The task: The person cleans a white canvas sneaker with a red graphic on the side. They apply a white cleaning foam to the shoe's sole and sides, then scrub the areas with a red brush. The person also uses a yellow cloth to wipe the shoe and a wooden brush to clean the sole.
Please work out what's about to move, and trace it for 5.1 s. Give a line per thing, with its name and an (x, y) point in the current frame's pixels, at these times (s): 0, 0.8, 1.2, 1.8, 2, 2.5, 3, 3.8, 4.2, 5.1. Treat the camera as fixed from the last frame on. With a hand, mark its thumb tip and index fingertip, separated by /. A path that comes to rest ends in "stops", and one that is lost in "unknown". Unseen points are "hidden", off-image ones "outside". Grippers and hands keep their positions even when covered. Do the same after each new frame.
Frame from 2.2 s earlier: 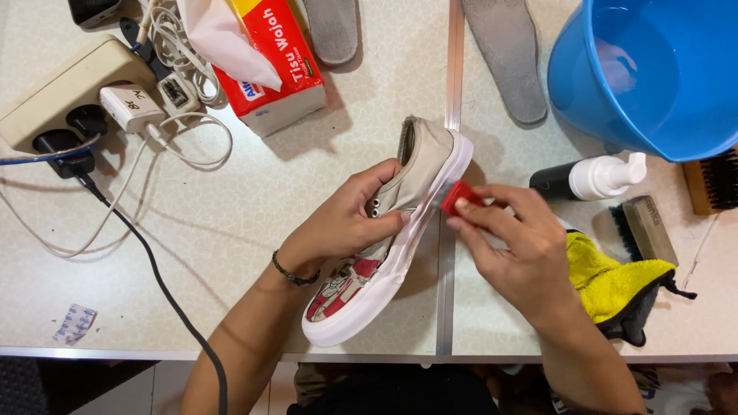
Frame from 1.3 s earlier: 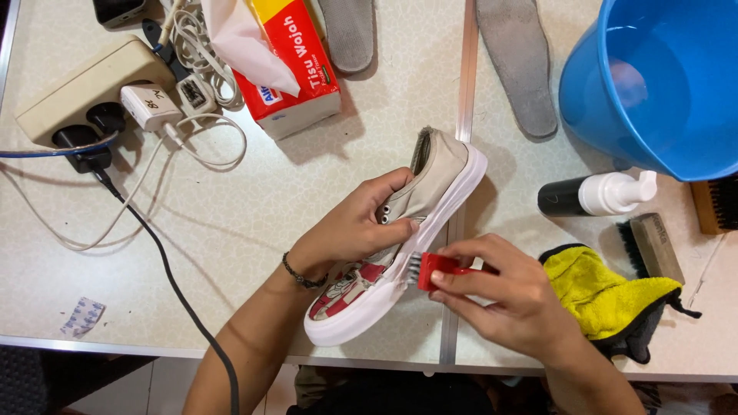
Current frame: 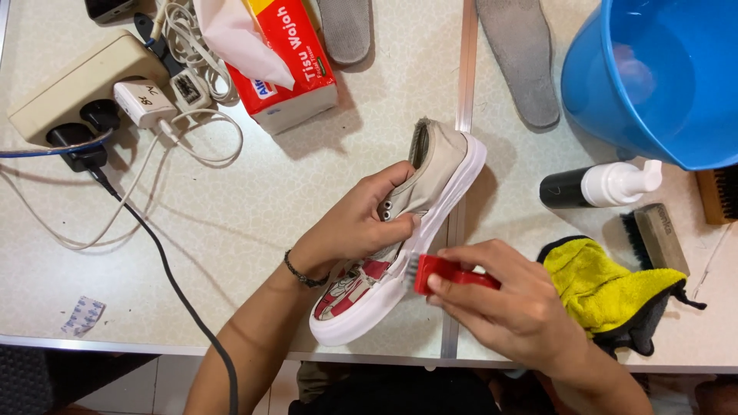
white canvas sneaker with red graphic: (398, 236) (398, 239) (392, 236) (397, 238) (397, 242) (390, 237) (390, 236) (394, 237) (394, 235) (379, 210)
red scrub brush: (459, 279) (514, 216) (495, 231) stops
yellow cloth with black trim: (609, 293) (609, 293) (580, 292) (581, 263) (470, 205) (414, 309) (423, 268) (458, 295) (418, 331) (615, 292)
left hand: (418, 216)/(422, 206) (414, 216)/(420, 200) (411, 210)/(421, 191) (414, 213)/(420, 195) (415, 214)/(419, 199) (415, 209)/(426, 191) (415, 207)/(423, 192) (415, 209)/(416, 194) (414, 209)/(416, 195) (383, 194)/(394, 169)
right hand: (436, 291)/(434, 269) (498, 203)/(500, 179) (571, 274)/(620, 242) (631, 280)/(637, 259) (473, 198)/(480, 151) (440, 305)/(412, 272) (439, 280)/(421, 234) (481, 279)/(469, 235) (445, 316)/(406, 305) (651, 310)/(635, 265)

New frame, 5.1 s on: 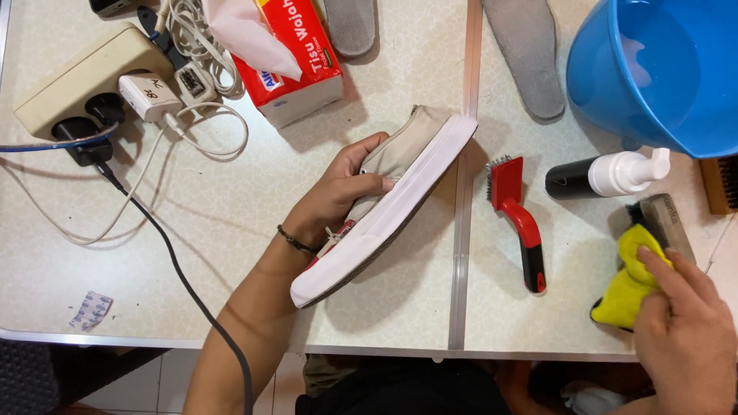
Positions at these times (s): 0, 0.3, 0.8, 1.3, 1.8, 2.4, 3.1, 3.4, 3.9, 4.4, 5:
white canvas sneaker with red graphic: (390, 202) (391, 202) (389, 199) (390, 193) (384, 189) (388, 234) (374, 228) stops
yellow cloth with black trim: (630, 280) (637, 261) (639, 278) stops
black foam bottle with white pump: (604, 175) (604, 175) (607, 172) (547, 222) (483, 236) (508, 214) (454, 239) (412, 277) (441, 241) (412, 274) (419, 263)
left hand: (394, 185)/(404, 161) (393, 186)/(404, 162) (402, 184)/(407, 159) (400, 171)/(390, 148) (393, 182)/(385, 157) (416, 217)/(416, 208) (404, 198)/(409, 200) (405, 198)/(398, 206) (404, 198)/(407, 204) (405, 198)/(391, 207) (407, 198)/(401, 206)
right hand: (662, 299)/(645, 256) (580, 256)/(615, 225) (572, 175)/(653, 157) (568, 251)/(580, 166) (453, 256)/(488, 196) (475, 229)/(496, 183) (436, 245)/(441, 208) (400, 283)/(396, 249) (424, 254)/(427, 210) (398, 285)/(392, 247) (405, 278)/(401, 234)

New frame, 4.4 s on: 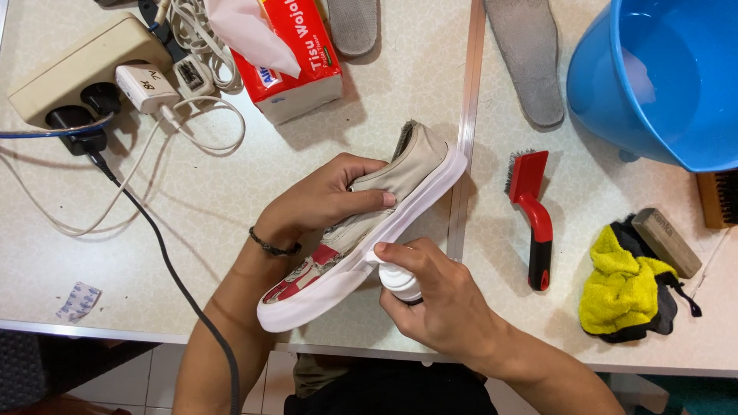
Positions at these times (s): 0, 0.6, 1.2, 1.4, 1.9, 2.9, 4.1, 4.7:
white canvas sneaker with red graphic: (366, 229) (367, 231) (369, 231) (368, 231) (369, 233) (371, 221) (367, 219) (380, 218)
red scrub brush: (534, 211) (534, 211) (534, 211) (534, 211) (534, 211) (534, 211) outside (468, 247)
black foam bottle with white pump: (400, 277) (407, 266) (439, 235) (447, 230) (481, 195) (612, 192) stops
left hand: (398, 199)/(384, 208) (400, 200)/(394, 208) (404, 204)/(401, 211) (403, 205)/(399, 212) (405, 203)/(396, 210) (394, 185)/(400, 190) (395, 179)/(392, 188) (405, 179)/(413, 173)
right hand: (388, 287)/(383, 248) (396, 280)/(392, 236) (429, 244)/(429, 203) (436, 241)/(442, 201) (461, 209)/(480, 164) (586, 201)/(673, 187) (705, 210)/(706, 171) (457, 277)/(442, 218)

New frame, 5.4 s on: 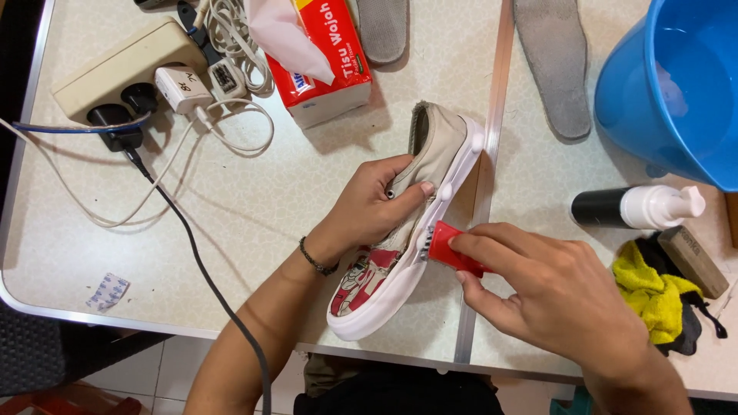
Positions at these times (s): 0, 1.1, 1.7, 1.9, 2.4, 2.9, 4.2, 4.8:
red scrub brush: (470, 254) (454, 270) (459, 267) (458, 268) (486, 249) (484, 245) (490, 246) (485, 233)
left hand: (432, 183)/(430, 193) (439, 190)/(417, 204) (440, 188)/(428, 203) (440, 187)/(431, 202) (445, 194)/(430, 207) (444, 190)/(430, 205) (442, 187)/(428, 202) (435, 186)/(441, 192)
right hand: (463, 284)/(452, 248) (464, 287)/(446, 255) (462, 294)/(447, 262) (461, 289)/(445, 265) (469, 274)/(458, 257) (457, 266)/(457, 258) (460, 271)/(462, 262) (470, 278)/(459, 247)

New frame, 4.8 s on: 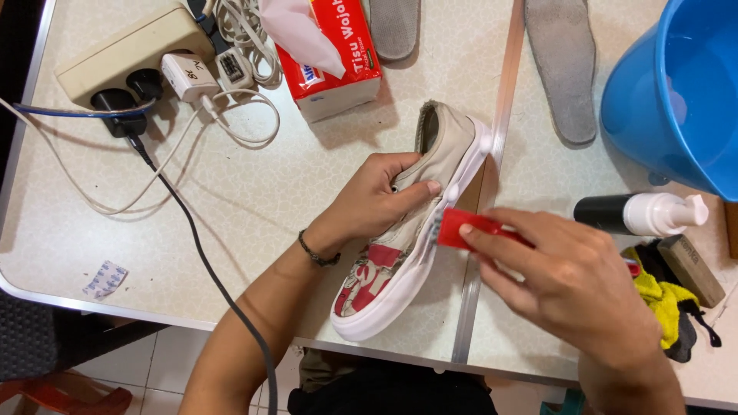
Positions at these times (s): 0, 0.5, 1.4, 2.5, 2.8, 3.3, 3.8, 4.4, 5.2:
white canvas sneaker with red graphic: (409, 221) (410, 226) (405, 222) (409, 224) (410, 225) (409, 227) (409, 227) (406, 225) (399, 239)
red scrub brush: (490, 233) (513, 214) (474, 229) (484, 222) (485, 221) (482, 221) (503, 223) (526, 165) (541, 182)
left hand: (440, 184)/(445, 190) (438, 186)/(425, 201) (430, 178)/(414, 192) (435, 184)/(412, 196) (436, 185)/(413, 196) (437, 187)/(418, 201) (438, 188)/(417, 201) (432, 183)/(413, 197) (433, 206)/(431, 218)
right hand: (472, 277)/(462, 246) (499, 232)/(497, 196) (465, 243)/(460, 208) (474, 250)/(465, 206) (473, 255)/(462, 218) (477, 238)/(466, 202) (495, 237)/(487, 195) (509, 189)/(507, 145) (522, 200)/(518, 160)

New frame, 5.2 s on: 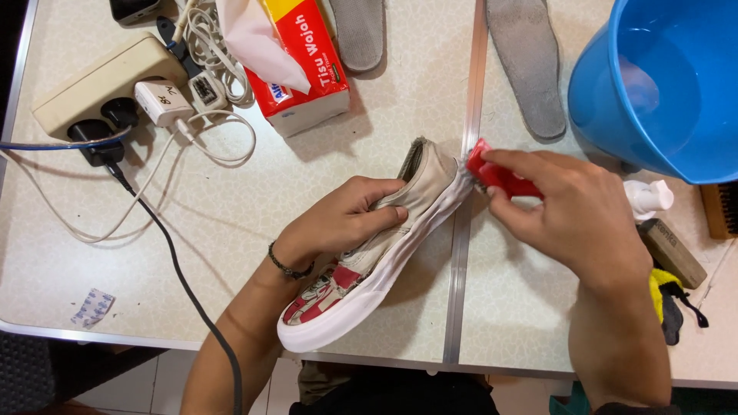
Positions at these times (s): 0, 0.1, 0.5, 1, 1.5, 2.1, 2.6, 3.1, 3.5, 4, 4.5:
white canvas sneaker with red graphic: (377, 246) (377, 247) (378, 251) (372, 262) (369, 277) (366, 274) (362, 268) (360, 264) stops
red scrub brush: (510, 180) (510, 189) (508, 175) (505, 190) (505, 208) (501, 207) (499, 203) (503, 202) (509, 225) (509, 235) (505, 238)
left hand: (407, 211)/(407, 223) (409, 214)/(408, 225) (412, 218)/(407, 231) (406, 236)/(395, 245) (400, 255)/(388, 261) (397, 251)/(386, 259) (389, 244)/(392, 252) (385, 240)/(397, 246) (385, 242)/(391, 250) (383, 241)/(392, 248) (383, 241)/(398, 245)
right hand: (493, 198)/(486, 160) (495, 209)/(484, 166) (499, 191)/(493, 153) (502, 205)/(487, 171) (499, 221)/(484, 188) (494, 223)/(484, 191) (494, 220)/(485, 189) (492, 217)/(485, 185) (495, 235)/(484, 196) (496, 246)/(486, 207) (494, 251)/(486, 215)

